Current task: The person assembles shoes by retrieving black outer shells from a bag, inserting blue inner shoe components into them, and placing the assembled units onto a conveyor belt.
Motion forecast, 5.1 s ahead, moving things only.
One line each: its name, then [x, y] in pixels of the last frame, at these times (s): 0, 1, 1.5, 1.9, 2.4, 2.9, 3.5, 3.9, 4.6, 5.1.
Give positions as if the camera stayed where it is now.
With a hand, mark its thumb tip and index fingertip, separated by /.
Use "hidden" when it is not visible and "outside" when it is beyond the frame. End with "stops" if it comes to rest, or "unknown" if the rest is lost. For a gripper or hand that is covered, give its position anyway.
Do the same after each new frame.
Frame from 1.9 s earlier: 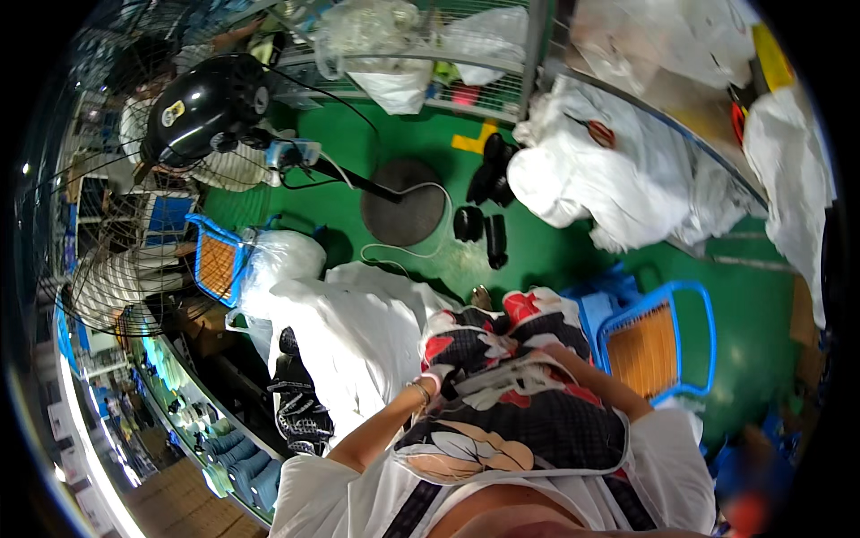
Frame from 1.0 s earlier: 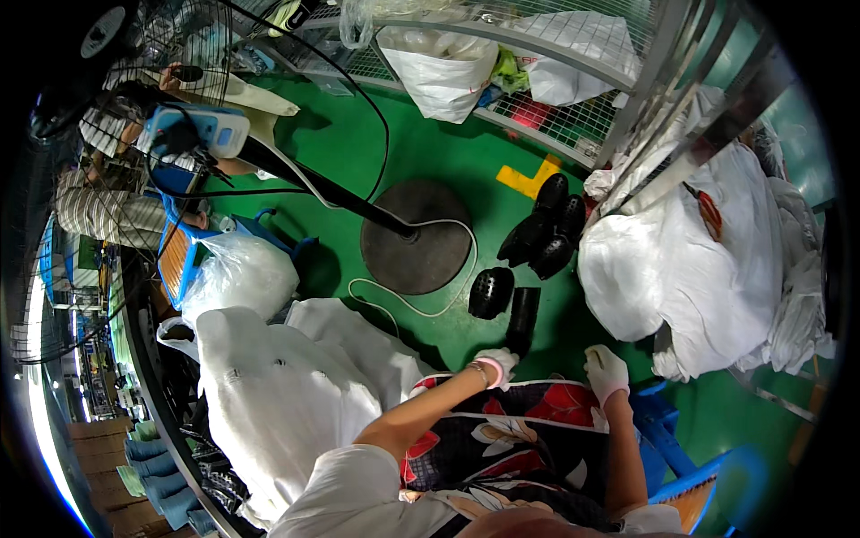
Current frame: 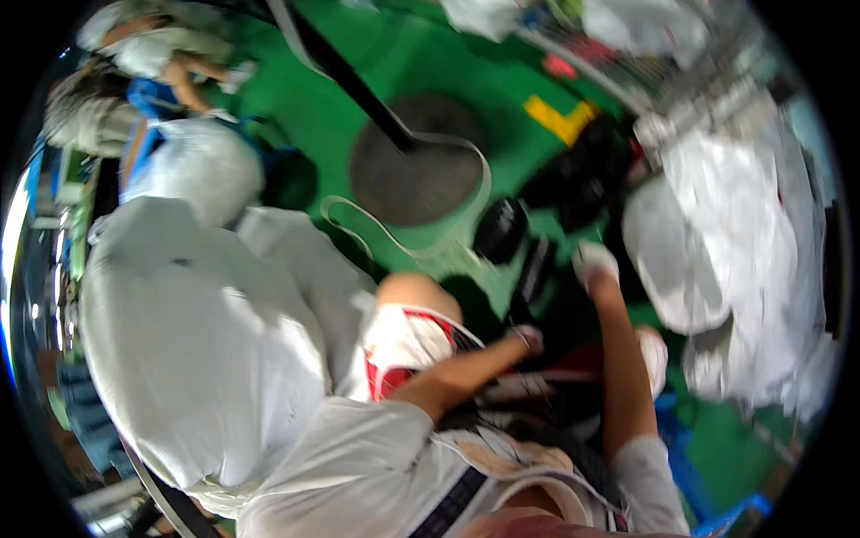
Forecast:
long stack of black perforated shoe shells: [533, 278] [532, 262] [532, 265] [535, 262] [549, 273] [559, 277] [560, 274] [566, 271] [562, 263] [558, 262]
left hand: [533, 349]/[531, 350] [516, 302]/[509, 297] [525, 297]/[511, 283] [534, 298]/[520, 283] [545, 304]/[532, 289] [557, 306]/[541, 296] [563, 289]/[542, 287] [571, 284]/[549, 279] [568, 280]/[558, 268] [557, 271]/[549, 260]
right hand: [574, 253]/[579, 255] [541, 242]/[545, 219] [539, 246]/[547, 234] [541, 243]/[550, 229] [547, 243]/[558, 234] [557, 246]/[566, 238] [554, 240]/[564, 230] [558, 237]/[569, 222] [558, 232]/[572, 239] [558, 228]/[562, 247]

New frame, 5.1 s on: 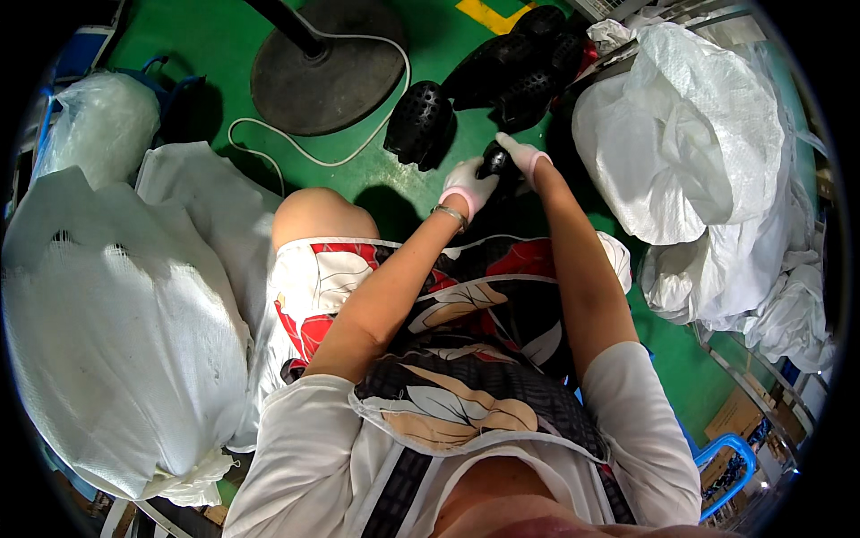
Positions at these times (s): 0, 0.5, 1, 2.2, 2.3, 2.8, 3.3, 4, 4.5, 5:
long stack of black perforated shoe shells: [497, 169] [502, 169] [483, 166] [465, 154] [469, 155] [477, 161] stops
short stack of black perforated shoe shells: [419, 124] [419, 124] [430, 120] [431, 121] [433, 123] [434, 126] [445, 142] stops
left hand: [496, 179]/[487, 168] [497, 175]/[489, 162] [438, 99]/[400, 92] [448, 105]/[402, 88] [453, 105]/[408, 86] [444, 96]/[400, 73] [437, 85]/[403, 68] [455, 90]/[420, 64] [429, 86]/[403, 62] [434, 98]/[414, 73]
right hand: [497, 134]/[501, 155] [490, 152]/[502, 162] [481, 137]/[497, 150] [474, 143]/[493, 134] [476, 147]/[492, 138] [523, 93]/[521, 93] [661, 133]/[666, 118] [584, 92]/[578, 80] [487, 149]/[485, 140] [492, 164]/[494, 158]

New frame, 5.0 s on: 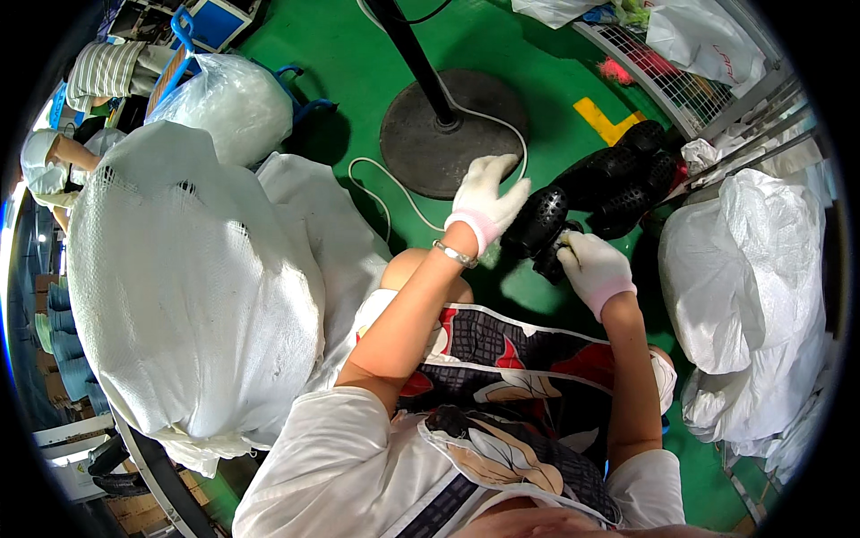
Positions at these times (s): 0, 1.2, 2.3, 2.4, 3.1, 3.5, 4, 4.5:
left hand: [524, 185]/[511, 159] [539, 262]/[528, 215] [272, 504]/[281, 489] [277, 510]/[286, 495] outside outside outside outside
right hand: [564, 250]/[567, 246] [511, 314]/[515, 315] [723, 492]/[721, 489] [735, 479]/[732, 475] [613, 478]/[621, 452] [320, 502]/[343, 482] [282, 470]/[307, 447] [280, 482]/[306, 452]

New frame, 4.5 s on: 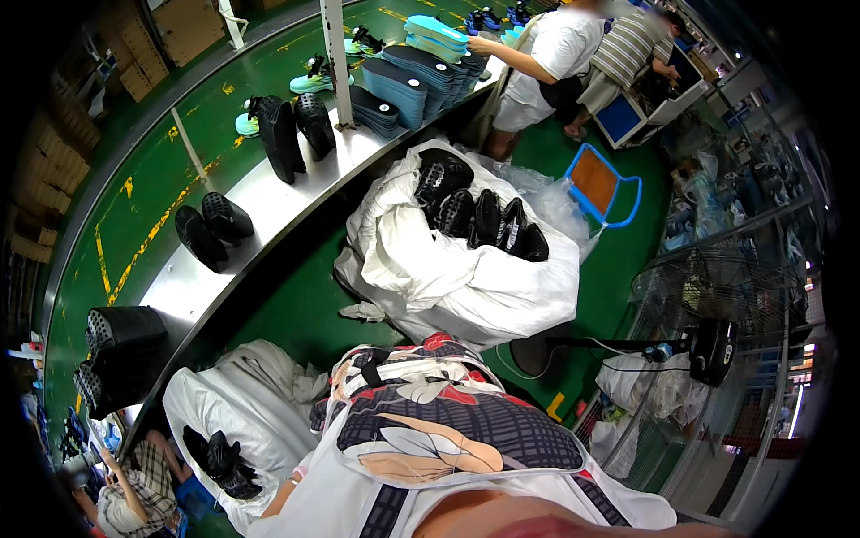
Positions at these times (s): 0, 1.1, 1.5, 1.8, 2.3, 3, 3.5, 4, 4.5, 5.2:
stack of black perforated shoe shells: [200, 238] [200, 238] [200, 238] [200, 238] [200, 238] [200, 238] [200, 238] [206, 236] [215, 240] [221, 233]
left hand: [326, 455]/[326, 453] [331, 450]/[337, 460] [365, 414]/[367, 425] [339, 425]/[345, 431] [271, 433]/[272, 420] [215, 354]/[221, 349] [193, 265]/[196, 273] [205, 239]/[214, 243] [216, 241]/[223, 242] [220, 231]/[224, 234]
right hand: [520, 400]/[521, 399] [519, 395]/[518, 391] [529, 421]/[520, 418] [508, 420]/[497, 418] [379, 340]/[380, 342] [362, 287]/[373, 290] [388, 273]/[393, 279] [368, 304]/[377, 306] [360, 267]/[373, 273] [237, 229]/[236, 205]

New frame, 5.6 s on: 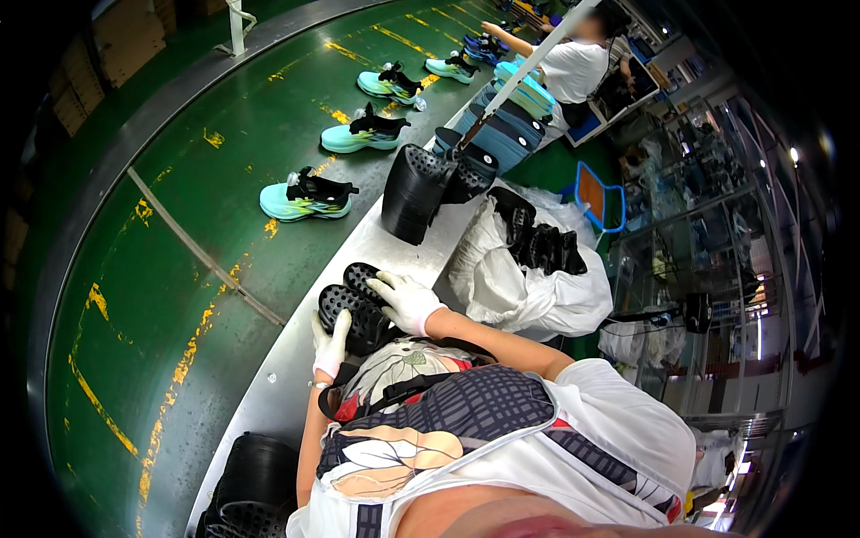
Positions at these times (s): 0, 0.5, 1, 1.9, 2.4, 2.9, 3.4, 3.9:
small stack of black perforated shoe shells: [371, 286] [371, 285] [371, 284] [371, 280] [368, 278] [370, 276] [371, 273] [378, 261]
left hand: [342, 316]/[318, 312] [341, 314]/[317, 310] [338, 312]/[317, 306] [343, 308]/[318, 304] [326, 304]/[307, 298] [330, 303]/[307, 298] [340, 301]/[314, 297] [340, 300]/[318, 297]
right hand: [389, 312]/[372, 282] [388, 311]/[371, 280] [387, 309]/[370, 279] [388, 306]/[369, 273] [377, 305]/[362, 274] [378, 301]/[365, 273] [382, 302]/[369, 269] [390, 274]/[378, 255]

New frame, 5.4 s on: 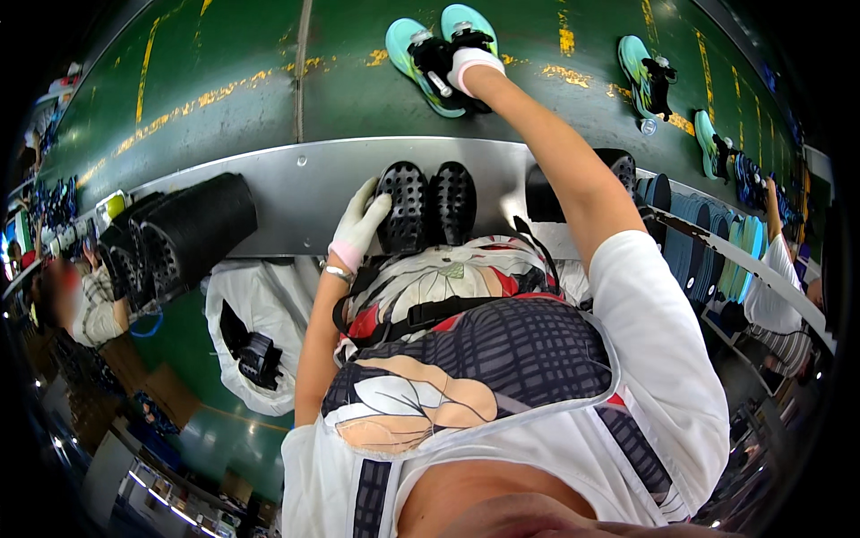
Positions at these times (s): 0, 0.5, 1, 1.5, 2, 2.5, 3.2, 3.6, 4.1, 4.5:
stack of black perforated shoe shells: [403, 206] [409, 199] [405, 202] [405, 201] [421, 180] [421, 180] [421, 180] [421, 180] [421, 180] hidden
turquoise and black sneaker: [473, 43] [440, 91] stops
single black perforated shoe shell: hidden hidden hidden [411, 204] [418, 204] [361, 191] [377, 211] [374, 209] [367, 210] [414, 236]
left hand: [385, 200]/[373, 181] [387, 191]/[383, 177] [389, 182]/[387, 165] [388, 166]/[391, 148] [366, 138]/[378, 133] [349, 125]/[381, 127] [368, 137]/[405, 165] [369, 141]/[404, 171] [365, 151]/[400, 167] [401, 172]/[435, 187]
right hand: [449, 73]/[459, 64] [446, 186]/[449, 172] [416, 254]/[429, 228] [417, 259]/[430, 240] [435, 249]/[453, 227] [388, 230]/[401, 188] [390, 258]/[404, 225] [380, 263]/[401, 232] [375, 268]/[403, 230] [416, 302]/[449, 268]

